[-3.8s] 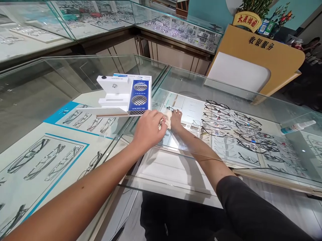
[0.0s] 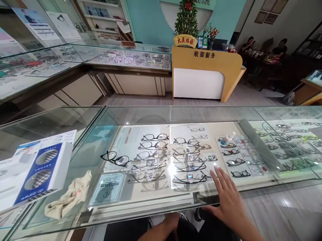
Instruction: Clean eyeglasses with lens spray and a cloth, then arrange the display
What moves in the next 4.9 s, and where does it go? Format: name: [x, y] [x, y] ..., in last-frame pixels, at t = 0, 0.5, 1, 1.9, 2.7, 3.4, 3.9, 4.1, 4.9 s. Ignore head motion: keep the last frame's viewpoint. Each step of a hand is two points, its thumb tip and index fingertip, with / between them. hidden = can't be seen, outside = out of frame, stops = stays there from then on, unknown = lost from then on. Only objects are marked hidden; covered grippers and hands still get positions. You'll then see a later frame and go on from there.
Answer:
thin-rimmed eyeglasses with tag: hidden hidden hidden [199, 174] [166, 150] [144, 144] [145, 141] [152, 139] [144, 135]
glass display case door: [151, 199] [151, 197] [151, 190] [150, 199] stops
right hand: [202, 202]/[212, 171] [202, 200]/[210, 171] [204, 194]/[212, 169] [205, 187]/[213, 167] [199, 217]/[202, 178] [142, 159]/[148, 153] [161, 142]/[164, 141] [179, 133]/[179, 127] [161, 144]/[161, 140]

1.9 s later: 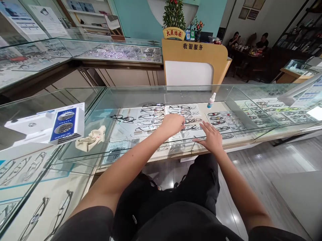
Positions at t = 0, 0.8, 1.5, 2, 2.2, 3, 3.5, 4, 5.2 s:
thin-rimmed eyeglasses with tag: [188, 125] [161, 95] [145, 93] [145, 92] [150, 92] [143, 89] [152, 93] [154, 96] [210, 82]
left hand: [184, 126]/[182, 126] [161, 93]/[158, 97] [143, 94]/[144, 98] [143, 92]/[143, 95] [144, 93]/[146, 97] [140, 90]/[141, 94] [148, 95]/[149, 98] [150, 97]/[150, 100] [173, 103]/[174, 103]
right hand: [194, 137]/[200, 124] [188, 144]/[190, 125] [144, 99]/[148, 103] [157, 89]/[159, 95] [170, 84]/[169, 83] [157, 98]/[157, 97] [158, 100]/[160, 89] [148, 106]/[150, 97] [195, 85]/[192, 86]

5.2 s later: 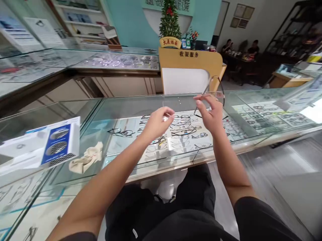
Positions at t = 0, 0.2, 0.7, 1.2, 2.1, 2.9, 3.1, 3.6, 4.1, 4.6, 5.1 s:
thin-rimmed eyeglasses with tag: [211, 98] [257, 114] [262, 126] [180, 104] [148, 112] [156, 105] [159, 104] [163, 100] [162, 101] [162, 102] [159, 105]
small white spray bottle: [210, 110] [210, 110] [209, 104] [124, 109] [136, 113] [146, 119] [139, 113] [112, 106] [117, 112] stops
left hand: [174, 117]/[175, 116] [206, 109]/[202, 100] [212, 105]/[208, 102] [115, 96]/[131, 112] [134, 102]/[140, 120] [150, 113]/[147, 127] [139, 105]/[143, 119] [121, 111]/[114, 109] [122, 116]/[120, 112] [102, 120]/[107, 110] [82, 169]/[83, 163]
right hand: [196, 100]/[193, 101] [241, 117]/[235, 117] [245, 129]/[239, 129] [171, 110]/[170, 113] [145, 117]/[146, 124] [153, 108]/[153, 114] [155, 107]/[154, 112] [160, 103]/[161, 108] [159, 103]/[159, 108] [161, 106]/[157, 109] [157, 109]/[156, 112]

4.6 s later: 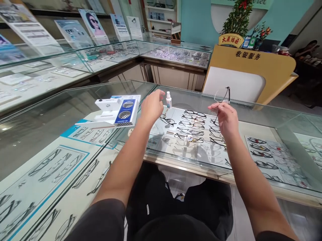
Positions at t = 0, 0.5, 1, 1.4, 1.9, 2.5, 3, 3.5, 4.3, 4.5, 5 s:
thin-rimmed eyeglasses with tag: [221, 103] [218, 106] [217, 106] [216, 106] [219, 104] [212, 107] [207, 110] [208, 110] [204, 111] stops
cream cleaning cloth: [140, 131] [141, 131] [136, 134] [134, 122] [195, 96] [201, 98] [201, 99] [206, 101] [206, 102] [205, 103] [203, 102]
left hand: [159, 103]/[165, 95] [136, 137]/[136, 132] [131, 139]/[126, 141] [126, 117]/[127, 114] [194, 97]/[194, 92] [193, 94]/[199, 94] [205, 103]/[200, 98] [208, 103]/[205, 104] [207, 100]/[203, 106] [203, 96]/[203, 107] [208, 104]/[200, 107]
right hand: [218, 106]/[213, 109] [214, 108]/[211, 111] [213, 110]/[212, 115] [213, 111]/[211, 116] [217, 110]/[214, 116] [208, 111]/[204, 117] [204, 115]/[203, 123] [204, 115]/[204, 123] [202, 115]/[199, 123] stops

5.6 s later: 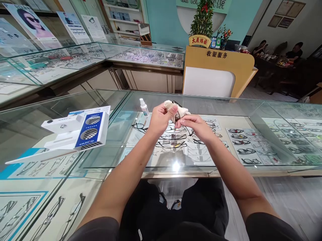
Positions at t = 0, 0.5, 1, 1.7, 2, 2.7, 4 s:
thin-rimmed eyeglasses with tag: [180, 117] [180, 117] [180, 117] [196, 103] [190, 107] stops
cream cleaning cloth: [177, 110] [179, 110] [179, 111] [183, 115] [187, 124] [188, 124] [186, 121]
left hand: [178, 105]/[176, 114] [177, 105]/[177, 114] [181, 111]/[178, 113] [177, 106]/[184, 113] [188, 116]/[191, 123] [192, 120]/[187, 125] [186, 110]/[186, 119]
right hand: [178, 122]/[178, 128] [177, 122]/[177, 129] [179, 121]/[179, 129] [198, 105]/[192, 110] [192, 109]/[186, 113] [187, 112]/[180, 116] [186, 110]/[178, 110]

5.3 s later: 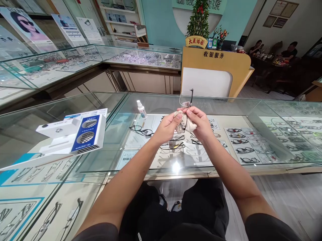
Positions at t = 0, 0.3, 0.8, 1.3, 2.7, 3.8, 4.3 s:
thin-rimmed eyeglasses with tag: [187, 108] [186, 107] [187, 108] [186, 110] [202, 102] [180, 115] [178, 107]
cream cleaning cloth: [185, 123] [185, 123] [187, 123] [184, 125] hidden [113, 150] [113, 150]
left hand: [183, 114]/[188, 116] [187, 118]/[189, 116] [188, 122]/[191, 118] [179, 110]/[186, 117] unknown
right hand: [186, 110]/[184, 114] [185, 111]/[184, 115] [189, 109]/[187, 113] [185, 112]/[183, 114] [204, 103]/[202, 107] [193, 117]/[192, 123] [185, 123]/[192, 108]

